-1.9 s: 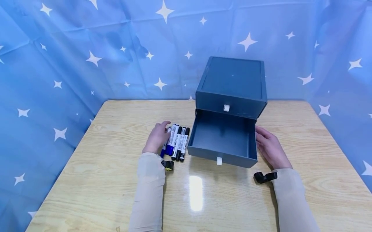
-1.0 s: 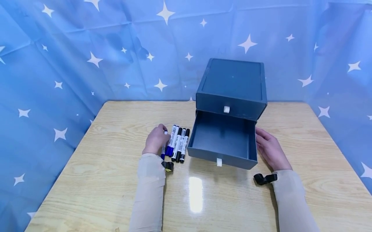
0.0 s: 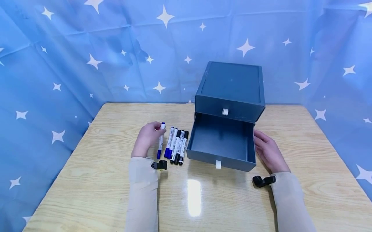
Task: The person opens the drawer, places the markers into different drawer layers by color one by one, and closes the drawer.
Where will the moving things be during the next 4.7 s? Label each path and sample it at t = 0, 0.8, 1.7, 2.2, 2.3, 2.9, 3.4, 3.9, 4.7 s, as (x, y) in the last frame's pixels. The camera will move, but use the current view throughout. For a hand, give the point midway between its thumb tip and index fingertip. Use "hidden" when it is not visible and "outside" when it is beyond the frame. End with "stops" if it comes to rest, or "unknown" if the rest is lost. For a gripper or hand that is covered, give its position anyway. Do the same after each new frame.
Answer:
white marker with blue cap: (161, 140) (164, 134) (169, 123) (174, 121) (175, 120) (182, 121) (196, 131) (203, 143) (209, 150)
left hand: (168, 128) (166, 123) (166, 120) (168, 119) (169, 118) (173, 120) (188, 127) (196, 137) (202, 145)

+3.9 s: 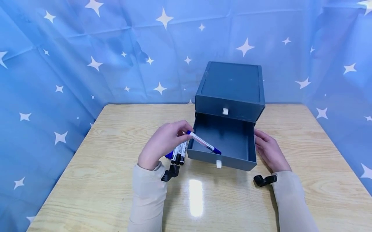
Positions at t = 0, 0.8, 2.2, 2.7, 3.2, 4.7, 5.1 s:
white marker with blue cap: (203, 142) (209, 149) hidden hidden hidden hidden hidden
left hand: (197, 136) (203, 145) (199, 140) (193, 130) (186, 124) (178, 130) (175, 132)

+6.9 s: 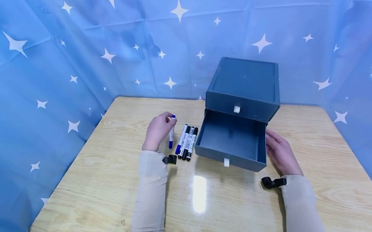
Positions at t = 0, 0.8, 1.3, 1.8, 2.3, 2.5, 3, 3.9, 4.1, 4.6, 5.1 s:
white marker with blue cap: (172, 132) (174, 121) (179, 118) (182, 112) (191, 113) (197, 119) (207, 130) (216, 140) (219, 142) stops
left hand: (180, 118) (176, 116) (175, 113) (176, 108) (181, 109) (188, 115) (201, 124) (208, 132) (211, 134) (211, 136) (210, 138)

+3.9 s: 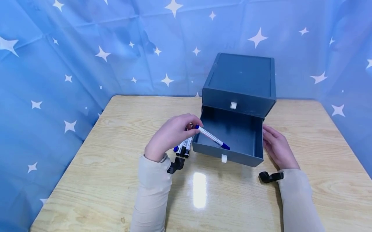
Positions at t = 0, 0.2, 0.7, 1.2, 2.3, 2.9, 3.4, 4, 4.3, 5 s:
white marker with blue cap: (212, 137) (215, 139) (217, 141) (216, 141) (221, 139) hidden hidden hidden hidden hidden
left hand: (205, 129) (207, 131) (208, 133) (207, 135) (210, 132) (207, 127) (191, 120) (184, 113) (186, 117) (188, 124)

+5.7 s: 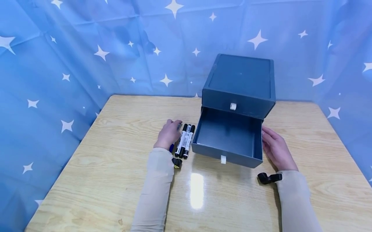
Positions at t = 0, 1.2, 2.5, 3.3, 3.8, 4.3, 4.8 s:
white marker with blue cap: (176, 137) (172, 136) (185, 113) (205, 121) (209, 133) (212, 139) (216, 142)
left hand: (184, 127) (184, 123) (191, 115) (197, 117) (203, 127) (206, 133) (209, 138)

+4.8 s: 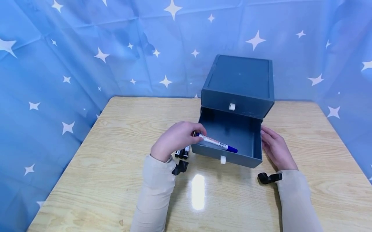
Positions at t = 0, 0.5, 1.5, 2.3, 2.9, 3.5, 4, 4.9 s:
dark blue drawer with white pull tab: (227, 139) (227, 139) (227, 139) (227, 139) (227, 139) (226, 138) (227, 135) (229, 128)
left hand: (209, 138) (209, 138) (209, 138) (208, 134) (205, 135) (204, 137) (205, 132) (204, 130)

